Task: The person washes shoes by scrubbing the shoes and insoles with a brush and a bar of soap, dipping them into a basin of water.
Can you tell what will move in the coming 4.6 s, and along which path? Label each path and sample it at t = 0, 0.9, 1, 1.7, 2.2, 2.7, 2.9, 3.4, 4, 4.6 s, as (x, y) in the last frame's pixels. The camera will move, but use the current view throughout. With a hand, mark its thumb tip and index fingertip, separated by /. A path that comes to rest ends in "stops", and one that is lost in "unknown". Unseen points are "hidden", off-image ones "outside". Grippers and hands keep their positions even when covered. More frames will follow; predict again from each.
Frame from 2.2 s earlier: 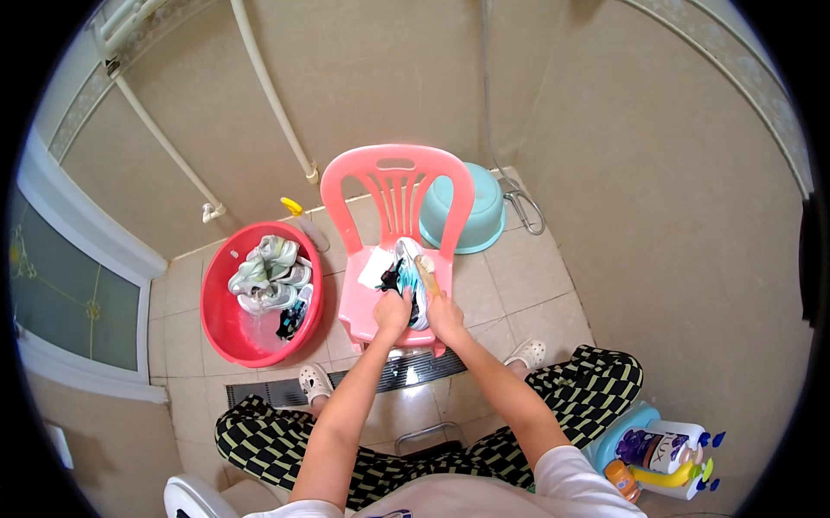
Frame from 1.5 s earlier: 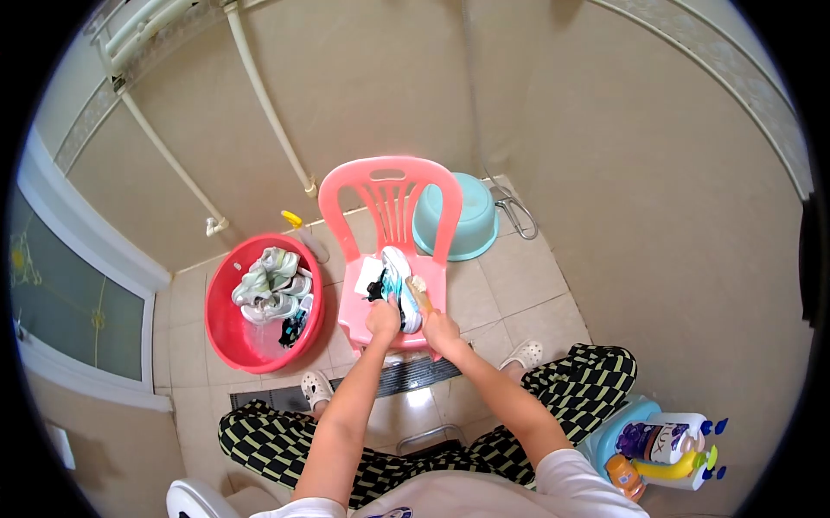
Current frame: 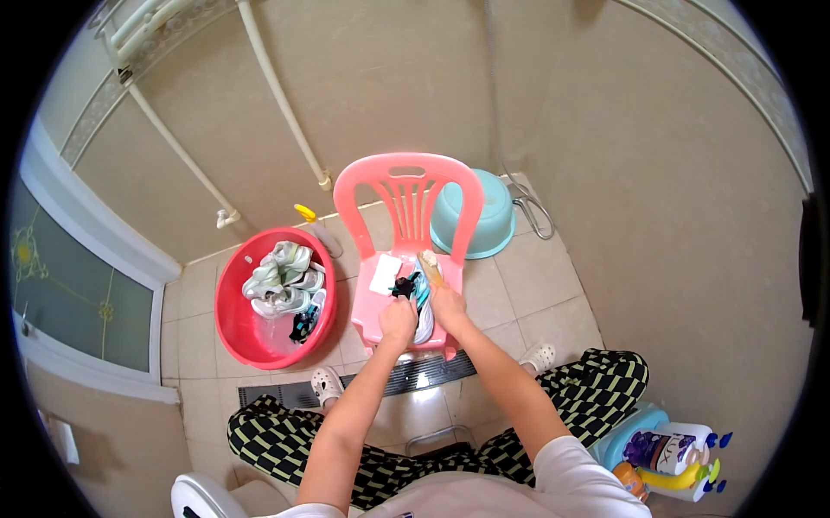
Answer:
wooden scrub brush: (432, 271) (447, 293) (446, 282) (454, 290) (446, 310) (442, 269) (435, 259) (441, 294) (431, 318) (421, 276)
left hand: (414, 300)/(403, 306) (427, 311)/(413, 316) (427, 312)/(414, 317) (424, 308)/(411, 314) (420, 304)/(406, 311) (410, 300)/(397, 310) (409, 300)/(397, 310) (414, 299)/(401, 311) (404, 298)/(392, 309) (400, 298)/(392, 309)
right hand: (431, 284)/(438, 290) (444, 305)/(446, 318) (444, 293)/(446, 306) (453, 299)/(450, 314) (441, 321)/(440, 336) (439, 282)/(442, 294) (434, 269)/(439, 281) (439, 309)/(443, 319) (429, 335)/(436, 346) (420, 292)/(430, 301)

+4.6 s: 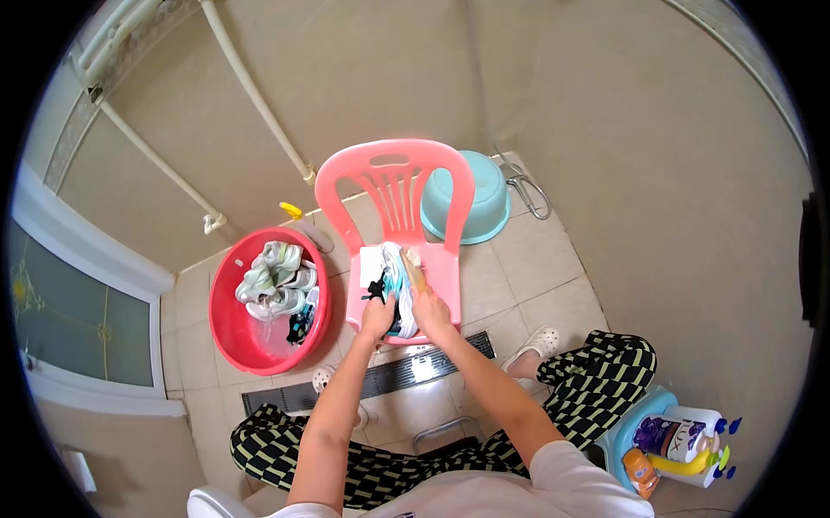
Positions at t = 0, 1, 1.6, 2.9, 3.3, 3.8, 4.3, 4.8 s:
wooden scrub brush: (414, 269) (429, 307) (417, 308) (432, 293) (427, 319) (418, 287) (418, 263) (427, 301)
left hand: (393, 294)/(386, 305) (399, 292)/(390, 305) (397, 294)/(388, 307) (422, 288)/(413, 303) (402, 285)/(400, 302) stops
right hand: (414, 287)/(425, 295) (432, 324)/(439, 333) (421, 328)/(432, 333) (436, 305)/(443, 316) (430, 338)/(437, 351) (420, 301)/(428, 310) (418, 277)/(425, 284) (432, 316)/(439, 328)

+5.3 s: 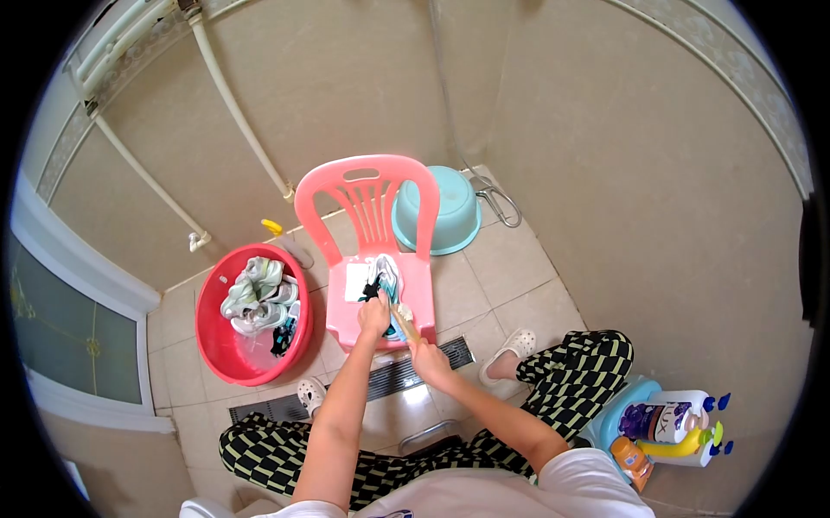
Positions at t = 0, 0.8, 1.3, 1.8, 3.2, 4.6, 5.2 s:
black, teal and white sneaker: (385, 294) (386, 293) (387, 294) (381, 294) (380, 292) (380, 295) (368, 300)
wooden scrub brush: (406, 324) (399, 274) (407, 308) (403, 328) (393, 257) (404, 295) (372, 260)
left hand: (383, 291)/(380, 308) (383, 291)/(383, 310) (383, 291)/(382, 310) (379, 293)/(374, 310) (379, 297)/(374, 315) (376, 297)/(371, 314) (370, 306)/(367, 319)
right hand: (410, 341)/(421, 350) (401, 284)/(409, 294) (410, 324)/(418, 335) (408, 347)/(418, 355) (394, 270)/(401, 280) (406, 313)/(415, 322) (374, 275)/(385, 280)

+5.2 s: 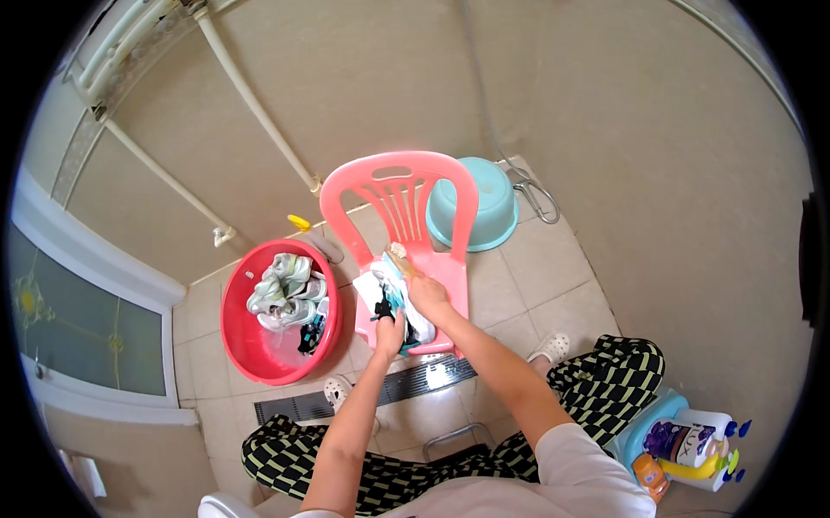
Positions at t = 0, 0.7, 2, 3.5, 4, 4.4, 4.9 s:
black, teal and white sneaker: (398, 303) (403, 307) (423, 333) (425, 334) (425, 334) (416, 325) (415, 319)
wooden scrub brush: (403, 263) (431, 311) (452, 308) (473, 309) (452, 308) (430, 296) (471, 310)
left hand: (400, 310)/(397, 322) (402, 314)/(398, 327) (404, 348)/(409, 338) (411, 347)/(418, 332) (412, 348)/(418, 334) (404, 337)/(409, 327) (409, 336)/(392, 327)
right hand: (405, 279)/(416, 283) (437, 332)/(452, 332) (468, 313)/(480, 309) (492, 315)/(505, 307) (464, 315)/(477, 310) (445, 304)/(460, 302) (483, 321)/(495, 323)

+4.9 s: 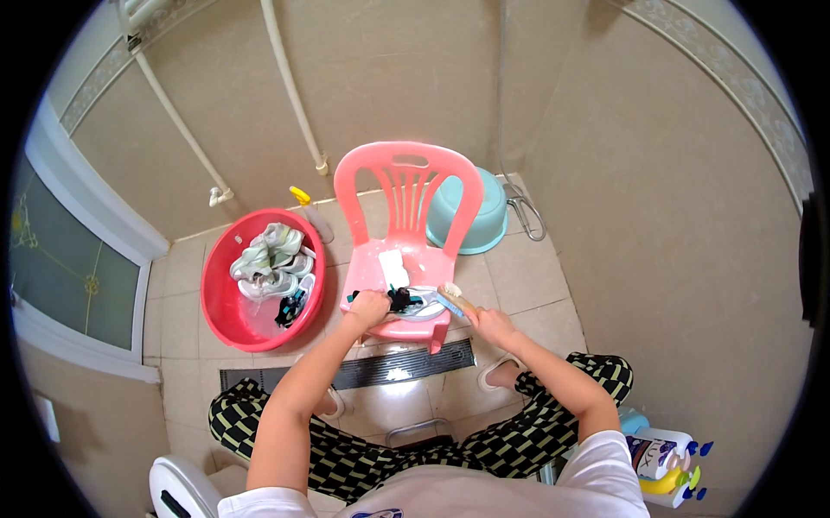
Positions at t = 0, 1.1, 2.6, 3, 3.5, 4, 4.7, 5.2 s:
wooden scrub brush: (458, 302) (427, 287) (429, 291) (431, 305) (435, 267) (438, 275) (418, 315) (416, 318)
left hand: (395, 318)/(380, 308) (393, 302)/(388, 305) (409, 308)/(400, 309) (407, 308)/(398, 310) (407, 308)/(397, 311) (410, 304)/(395, 309) (392, 297)/(387, 298) (396, 289)/(397, 301)
right hand: (468, 314)/(479, 318) (429, 302)/(440, 306) (430, 305)/(441, 309) (434, 323)/(445, 328) (435, 279)/(440, 290) (438, 287)/(440, 300) (419, 333)/(424, 343) (417, 337)/(426, 345)

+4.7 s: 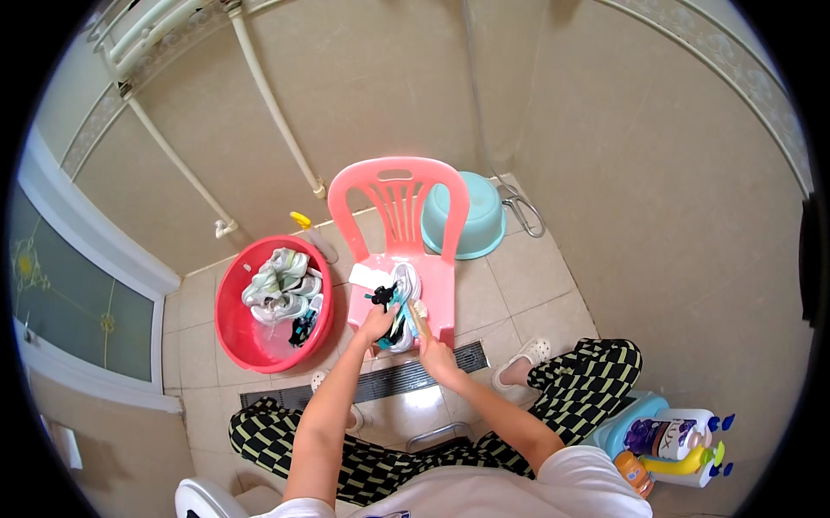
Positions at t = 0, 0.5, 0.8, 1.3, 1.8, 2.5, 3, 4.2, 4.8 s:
wooden scrub brush: (420, 320) (418, 323) (416, 295) (414, 275) (417, 300) (418, 320) (416, 290) (424, 312) (419, 303)
left hand: (395, 306)/(391, 308) (397, 298)/(401, 310) stops
right hand: (422, 337)/(429, 347) (420, 341)/(431, 349) (419, 312)/(427, 320) (415, 287)/(423, 293) (419, 317)/(429, 323) (421, 338)/(433, 344) (420, 306)/(430, 312) (428, 328)/(439, 333) (423, 318)/(434, 323)

